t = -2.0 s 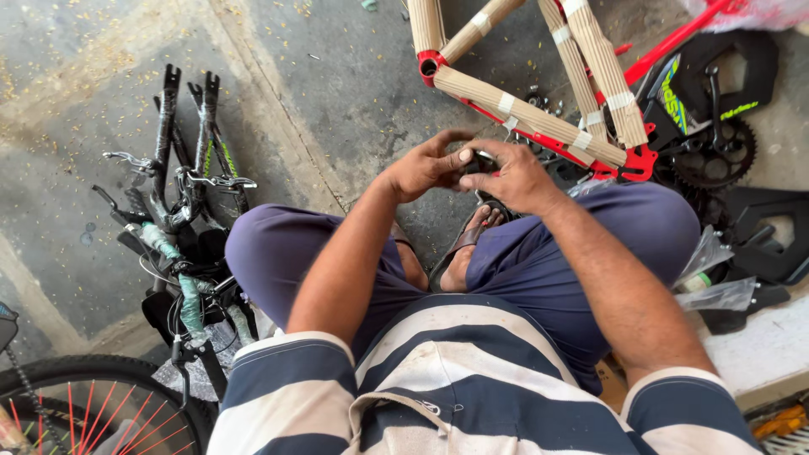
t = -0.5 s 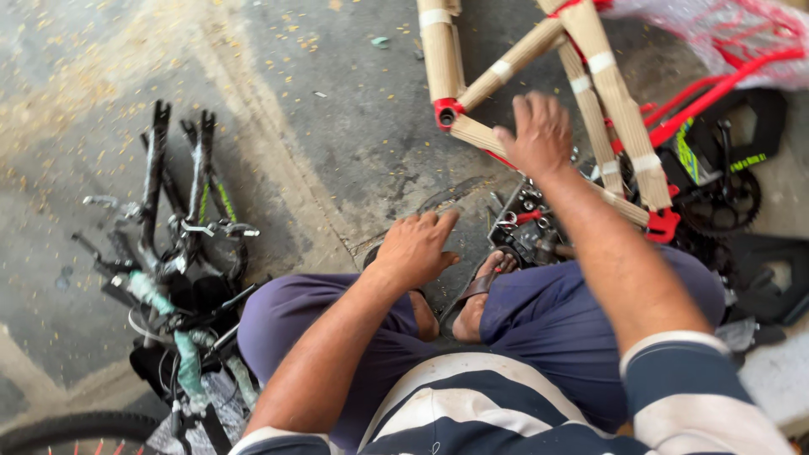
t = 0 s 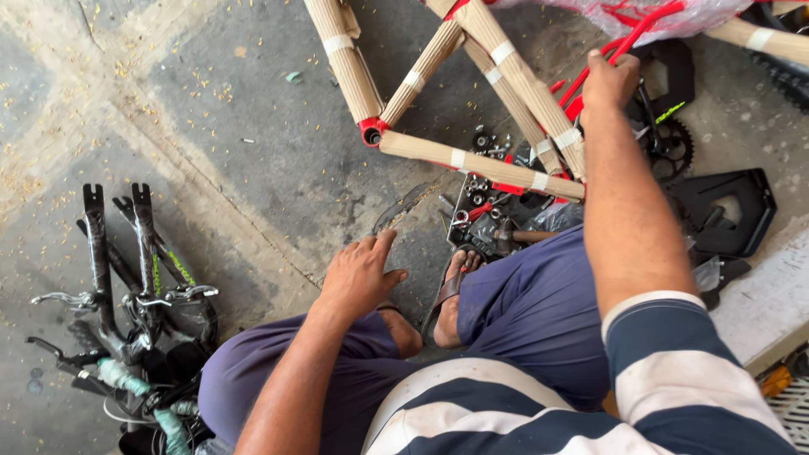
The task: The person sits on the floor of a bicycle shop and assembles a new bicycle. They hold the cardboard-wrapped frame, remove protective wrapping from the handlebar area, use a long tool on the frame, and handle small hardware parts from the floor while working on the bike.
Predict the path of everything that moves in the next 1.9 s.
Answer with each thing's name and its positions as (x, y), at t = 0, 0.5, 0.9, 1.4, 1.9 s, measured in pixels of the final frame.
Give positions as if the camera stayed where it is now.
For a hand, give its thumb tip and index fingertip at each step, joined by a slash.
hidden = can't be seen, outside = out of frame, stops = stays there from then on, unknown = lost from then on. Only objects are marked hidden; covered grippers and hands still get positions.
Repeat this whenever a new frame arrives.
red bicycle frame wrapped in cardboard: (427, 63) (421, 50) (350, 5) (242, 23) (187, 45)
left hand: (404, 276)/(390, 230) (397, 259)/(378, 214) (354, 245)/(336, 203) (194, 146)/(169, 125) (64, 142)/(19, 116)
right hand: (594, 43)/(615, 47) (606, 16)/(595, 42) outside (182, 66)/(238, 114) (153, 82)/(206, 106)

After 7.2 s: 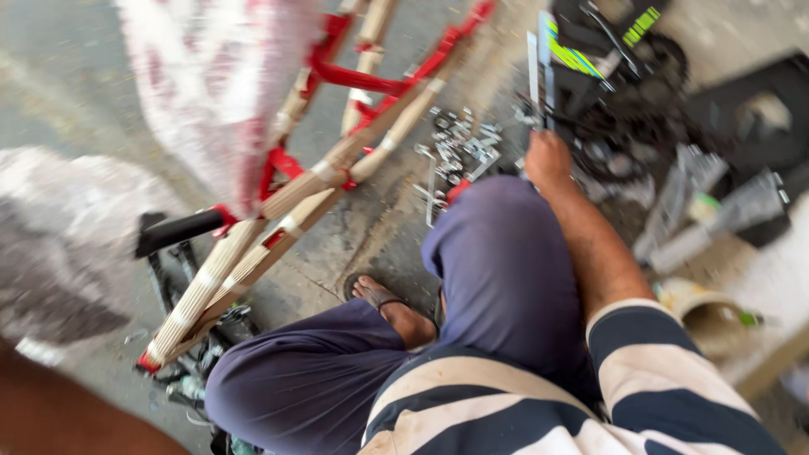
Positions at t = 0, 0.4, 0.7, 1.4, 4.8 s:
long red-handled screwdriver: (535, 101) (516, 98) (515, 108) (492, 137) (353, 106)
right hand: (531, 134)/(530, 132) (503, 145)/(517, 135) (505, 149)/(525, 135) (519, 163)/(539, 150) (395, 130)/(401, 107)

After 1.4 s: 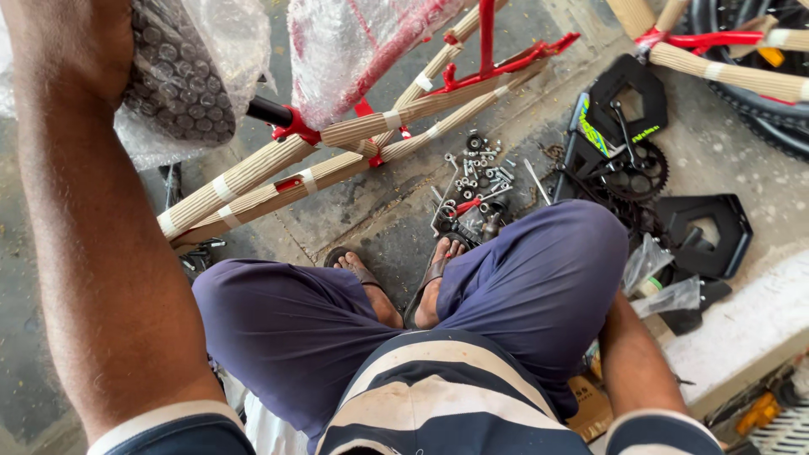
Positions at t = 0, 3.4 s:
long red-handled screwdriver: (541, 190) (513, 114)
right hand: (556, 218)/(572, 214) (536, 147)/(541, 131)

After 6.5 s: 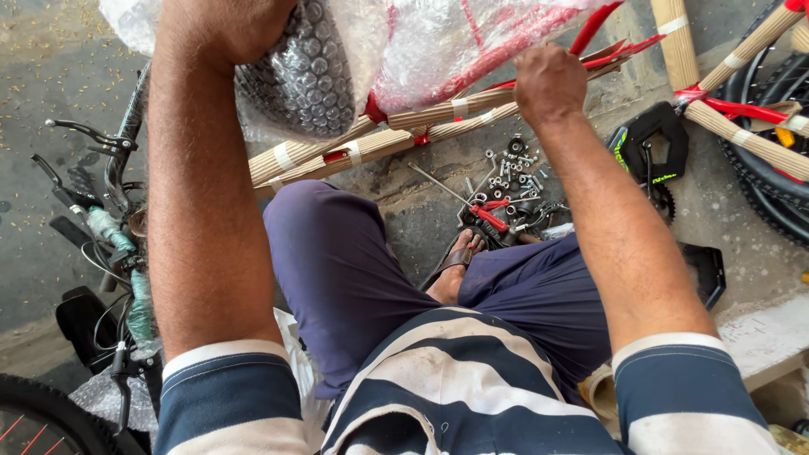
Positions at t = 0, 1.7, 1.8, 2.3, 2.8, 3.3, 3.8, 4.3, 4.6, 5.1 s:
red bicycle frame wrapped in cardboard: (404, 120) (392, 95) (392, 95) (392, 95) (392, 95) (392, 95) (392, 95) (392, 95) (386, 96) (374, 91)
long red-handled screwdriver: (466, 202) (466, 202) (466, 202) (466, 202) (462, 184) (470, 181) (474, 169) (562, 205) (592, 159) (557, 95)
small red plastic piece: hidden (140, 291) (187, 330) hidden hidden hidden hidden hidden hidden hidden
right hand: (519, 58)/(530, 69) (470, 120)/(470, 116) (466, 138)/(466, 133) (473, 202)/(478, 185) (490, 204)/(490, 199) (487, 194)/(488, 188) (475, 199)/(484, 192) (555, 243)/(560, 223) (568, 213)/(574, 185) (538, 158)/(539, 133)

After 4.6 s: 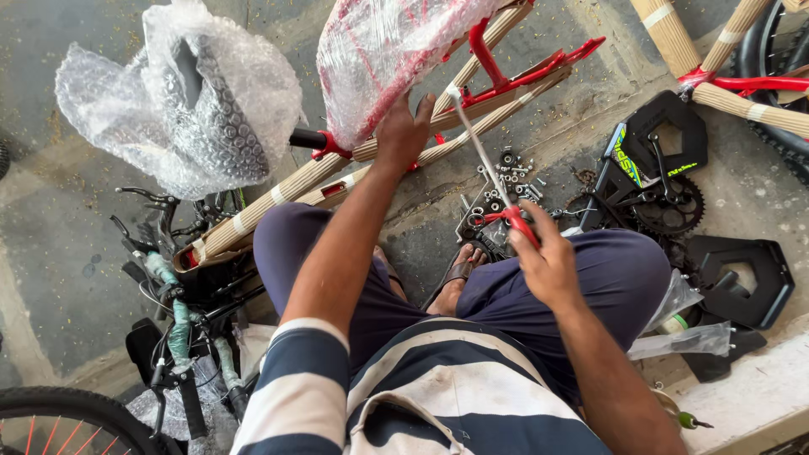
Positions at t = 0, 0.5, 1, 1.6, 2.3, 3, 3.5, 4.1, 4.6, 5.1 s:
long red-handled screwdriver: (498, 186) (479, 146) (482, 141) (479, 154) (465, 211) (492, 236) (511, 237) (439, 208) (427, 237) (381, 258)
left hand: (431, 93)/(417, 82) (449, 64)/(435, 47) (442, 69)/(430, 57) (440, 71)/(430, 66) (435, 53)/(427, 57) (435, 136)/(441, 152) (339, 201)/(360, 226) (237, 380)/(236, 381) (268, 379)/(268, 372) (178, 288)/(182, 288)
right hand: (514, 233)/(522, 207) (489, 186)/(492, 165) (496, 172)/(491, 156) (485, 186)/(488, 167) (480, 249)/(485, 223) (515, 287)/(512, 259) (532, 267)/(533, 243) (430, 261)/(428, 230) (424, 284)/(413, 256) (403, 281)/(397, 259)

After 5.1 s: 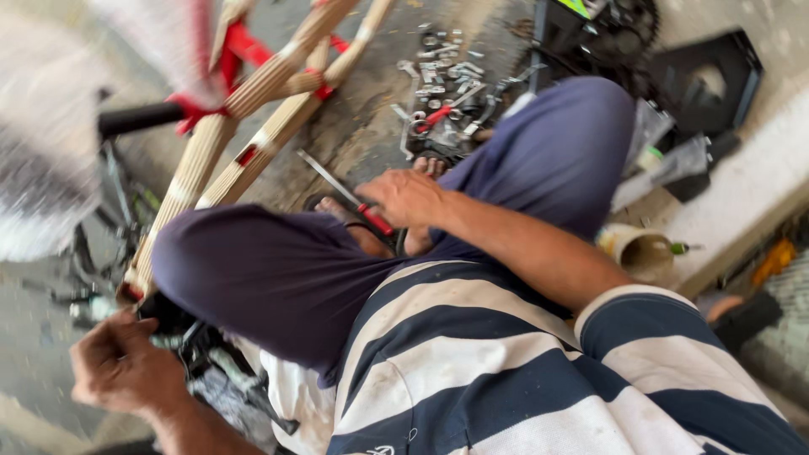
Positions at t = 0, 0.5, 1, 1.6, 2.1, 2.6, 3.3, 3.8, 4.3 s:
black rear derailleur: hidden (513, 95) (512, 97) (600, 60) (457, 172) (350, 191) (342, 188) (357, 197) (345, 207)
left hand: (121, 324)/(128, 322) (325, 181)/(313, 193) (340, 194)/(332, 192) (386, 173)/(379, 161) (468, 165)/(444, 107) (370, 177)/(360, 139) (363, 170)/(357, 135) (366, 179)/(359, 142) (369, 191)/(362, 152)
right hand: (376, 212)/(360, 191) (587, 162)/(595, 151) (497, 99)/(502, 97) (569, 94)/(580, 67) (436, 190)/(444, 161) (396, 176)/(396, 154) (380, 151)/(384, 141) (389, 149)/(391, 149) (389, 178)/(393, 166)

